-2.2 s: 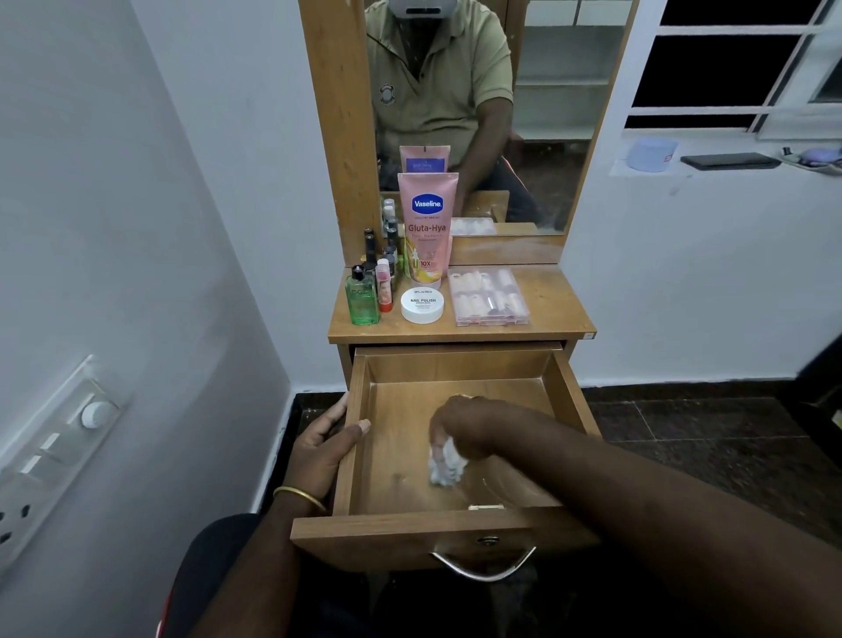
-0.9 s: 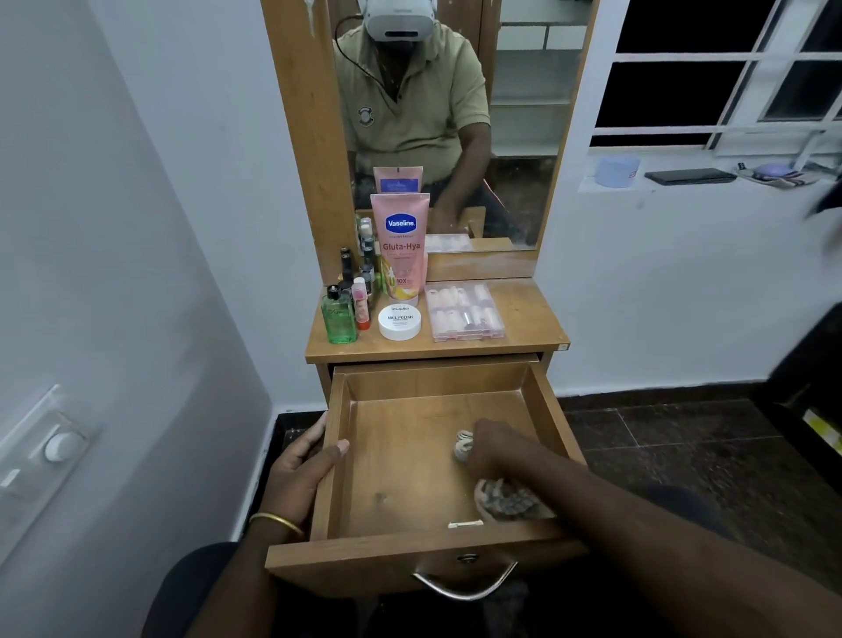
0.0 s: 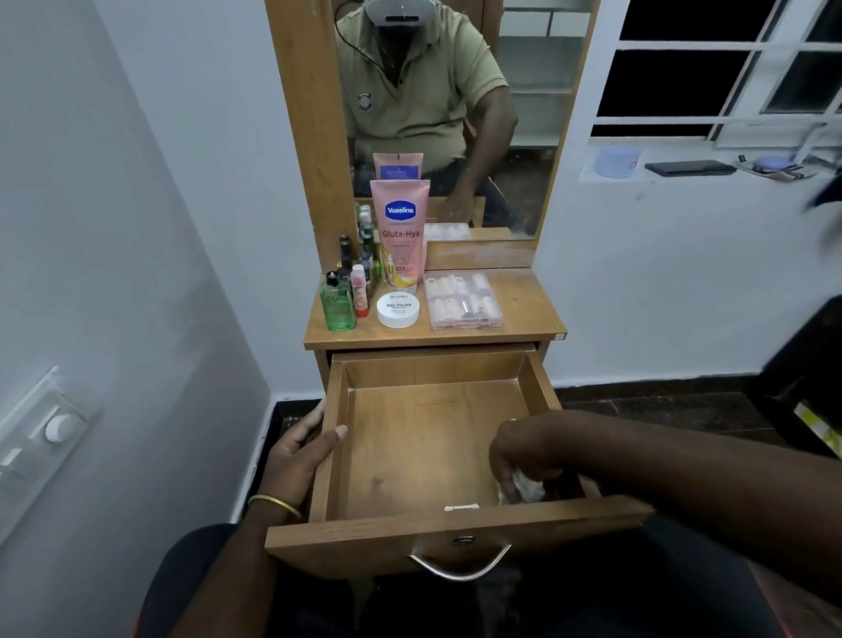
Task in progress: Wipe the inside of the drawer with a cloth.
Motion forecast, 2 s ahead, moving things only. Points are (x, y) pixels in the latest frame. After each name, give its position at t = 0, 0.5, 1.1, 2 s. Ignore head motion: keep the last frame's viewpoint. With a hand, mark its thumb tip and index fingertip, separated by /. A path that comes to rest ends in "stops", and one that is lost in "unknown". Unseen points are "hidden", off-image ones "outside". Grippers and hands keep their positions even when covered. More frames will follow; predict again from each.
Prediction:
checked cloth: (525, 487) (496, 357) (527, 421) (461, 493)
right hand: (523, 488)/(510, 495) (512, 411)/(501, 397) (544, 483)/(529, 480) (456, 489)/(432, 477)

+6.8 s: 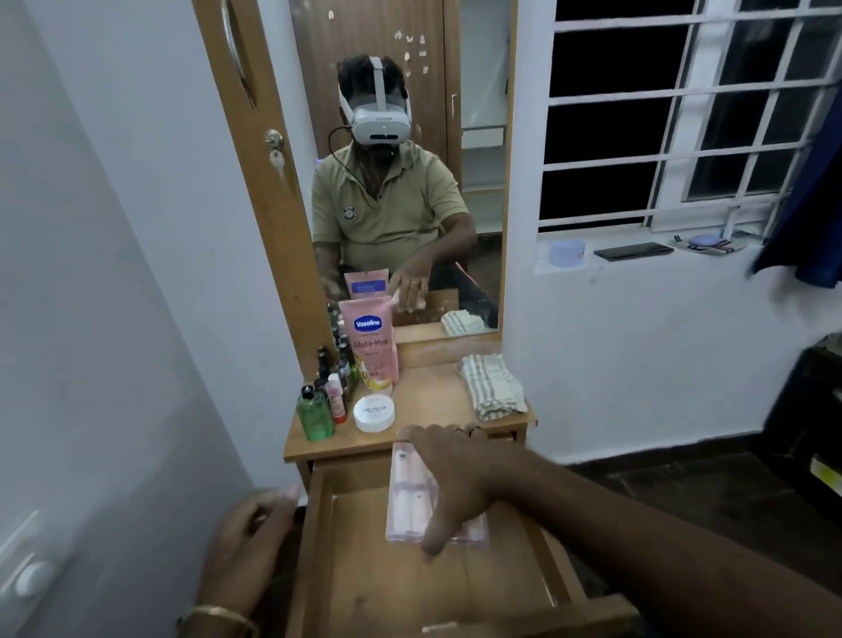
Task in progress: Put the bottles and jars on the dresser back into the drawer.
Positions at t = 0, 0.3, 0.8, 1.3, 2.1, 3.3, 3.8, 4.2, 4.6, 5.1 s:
clear plastic box: (424, 497) (433, 549) (475, 567) (472, 576) (475, 582) stops
round white jar: (374, 412) (374, 412) (374, 412) (374, 412) (369, 408) (484, 574) (495, 580) stops
pink Vaseline tube: (371, 345) (371, 345) (371, 345) (371, 345) (371, 345) (371, 345) (371, 345) (376, 355) (433, 418) (443, 500)
left hand: (302, 489)/(305, 499) (411, 541)/(409, 538) (446, 540)/(453, 535) (454, 559)/(457, 554) (441, 535)/(431, 521) (437, 533)/(428, 537) (436, 527)/(422, 515) (434, 502)/(402, 478) (399, 466)/(397, 454) (392, 483)/(382, 499)
right hand: (425, 550)/(401, 429) (403, 576)/(429, 463) (444, 568)/(474, 515) (453, 585)/(478, 532) (348, 421)/(393, 380) (468, 619)/(479, 549) (380, 310)/(376, 277) (380, 322)/(387, 319) (480, 394)/(483, 393) (476, 524)/(484, 502)

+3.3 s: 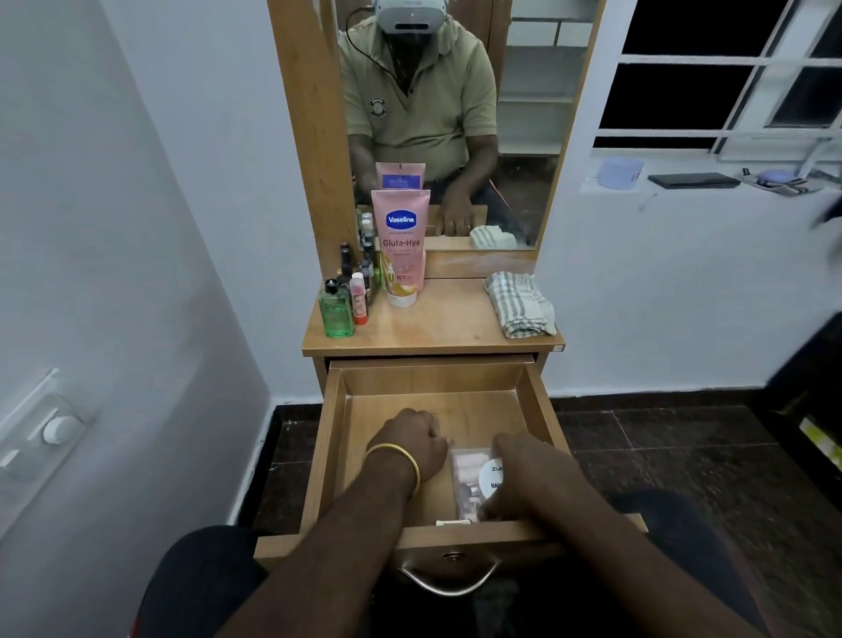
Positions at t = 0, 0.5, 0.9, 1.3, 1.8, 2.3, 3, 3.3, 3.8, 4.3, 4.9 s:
pink Vaseline tube: (401, 246) (401, 246) (408, 256) (465, 326) (459, 410) (459, 401) stops
pink bottle with pale cap: (417, 262) (417, 262) (417, 262) (417, 262) (417, 262) (417, 262) (417, 262) (413, 268) (422, 257) (471, 399) (480, 429)
left hand: (450, 438)/(440, 441) (449, 433)/(435, 421) (451, 411)/(419, 386) (424, 371)/(420, 360) (411, 388)/(397, 403) (437, 417)/(419, 397) (447, 430)/(404, 382) (446, 429)/(402, 381) (432, 397)/(387, 370) (431, 383)/(436, 411) (446, 400)/(454, 433)
right hand: (476, 514)/(491, 457) (419, 204)/(418, 166) (418, 218)/(426, 216) (520, 306)/(524, 306) (489, 434)/(499, 417) (504, 403)/(497, 410) (423, 239)/(413, 209) (410, 242)/(407, 217) (423, 239)/(434, 228) (478, 369)/(497, 375) (502, 410)/(511, 408)

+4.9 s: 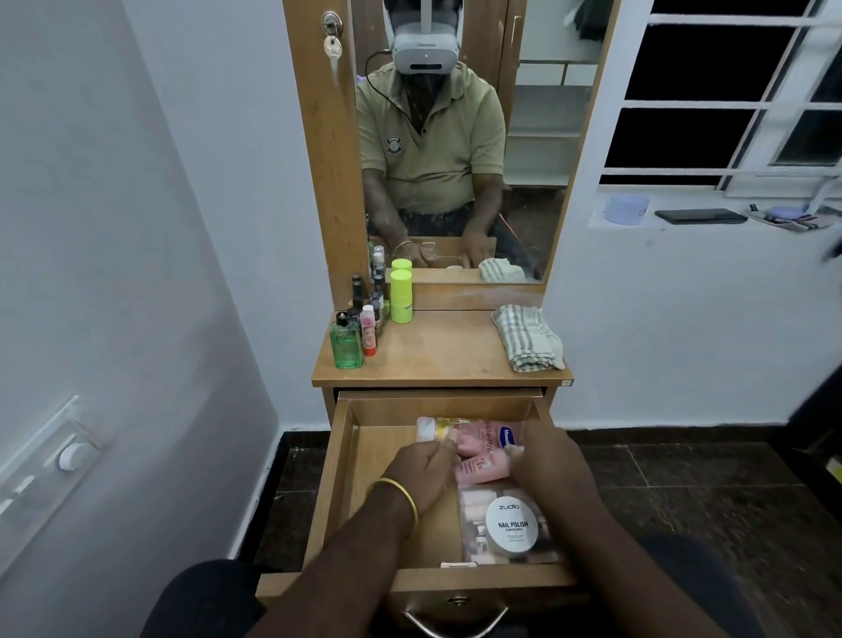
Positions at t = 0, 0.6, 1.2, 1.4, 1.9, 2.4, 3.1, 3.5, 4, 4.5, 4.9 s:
neon yellow-green bottle: (401, 296) (401, 296) (399, 296) (402, 299) (436, 455) (447, 525) stops
green bottle with black cap: (346, 342) (346, 342) (346, 342) (346, 342) (346, 342) (346, 342) (346, 342) (342, 344) (346, 353) (412, 497) (416, 524)
left hand: (452, 434)/(461, 468) (459, 434)/(465, 464) (439, 412)/(444, 427) (439, 409)/(445, 430) (379, 388)/(417, 431) (429, 423)/(427, 480) (386, 388)/(396, 415) (311, 388)/(332, 389) (296, 387)/(321, 390) (397, 404)/(395, 458) (412, 423)/(407, 484)
right hand: (510, 445)/(518, 443) (478, 410)/(484, 404) (396, 306)/(405, 282) (396, 297)/(411, 281) (424, 434)/(435, 425) (431, 500)/(440, 488) (424, 409)/(425, 402) (327, 343)/(326, 294) (337, 360)/(337, 326) (406, 487)/(405, 457) (409, 508)/(409, 477)

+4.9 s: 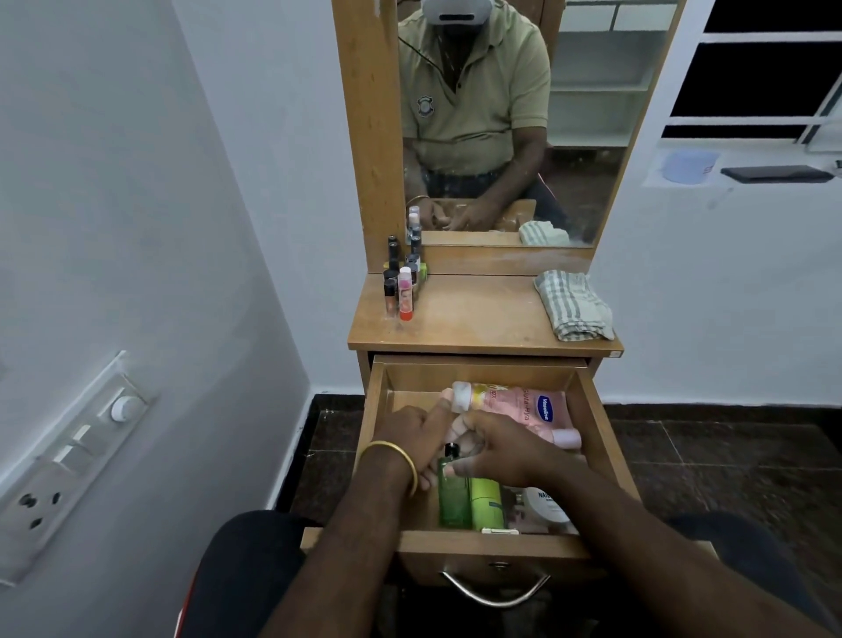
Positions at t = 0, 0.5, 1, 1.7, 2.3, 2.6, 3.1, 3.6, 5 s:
lip balm stick with red base: (405, 293) (405, 293) (405, 293) (409, 307) (458, 400) (468, 437) stops
dark nail polish with white cap: hidden hidden hidden (407, 287) (407, 287) (407, 287) (407, 287) (407, 287) (448, 379)
left hand: (452, 389)/(444, 450) (453, 404)/(445, 472) (378, 352)/(395, 368) (382, 353)/(395, 362) (435, 370)/(445, 395) (450, 397)/(453, 427) (458, 404)/(459, 441) (429, 377)/(438, 391) (390, 289)/(385, 260)
right hand: (447, 474)/(447, 444) (447, 483)/(445, 455) (426, 321)/(427, 294) (408, 305)/(403, 288) (474, 403)/(474, 395) (484, 429)/(474, 427) (486, 440)/(484, 429) (449, 328)/(446, 313) (441, 376)/(444, 368)

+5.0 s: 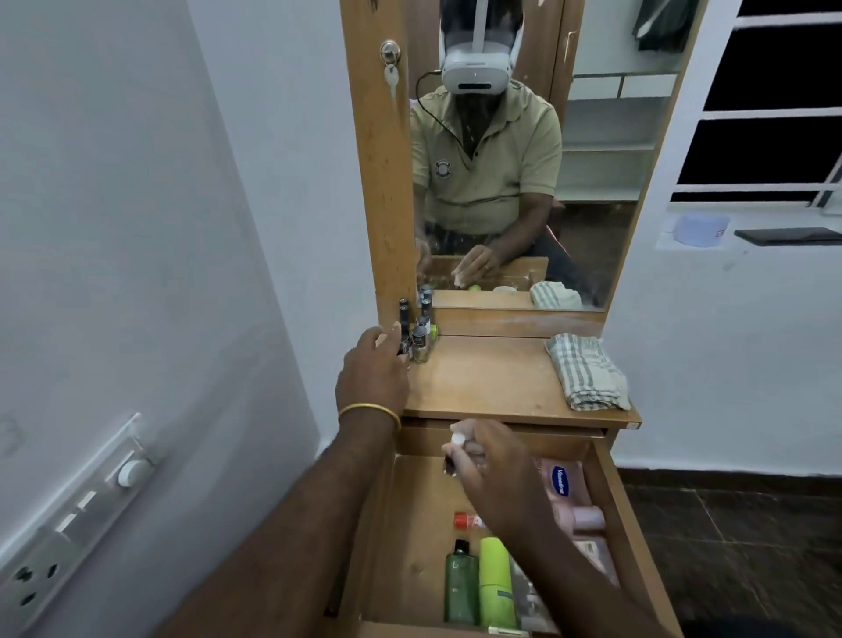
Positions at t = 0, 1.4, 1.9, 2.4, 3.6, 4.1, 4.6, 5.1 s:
dark nail polish with white cap: (454, 453) (397, 584) (383, 597) hidden (376, 599) stops
clear nail polish with black cap: (404, 347) (404, 347) (404, 347) (404, 347) (383, 485) (379, 561) (375, 568) (375, 568)
left hand: (398, 355)/(394, 325) (375, 599)/(371, 554) (534, 597)/(532, 579) (374, 432)/(366, 426) (349, 425)/(352, 427) (359, 434)/(361, 431) stops
right hand: (448, 448)/(450, 439) (393, 603)/(391, 575) (386, 580)/(387, 566) (403, 526)/(393, 506) (373, 503)/(370, 458) (368, 582)/(371, 530) (380, 459)/(381, 445) (411, 353)/(414, 326)

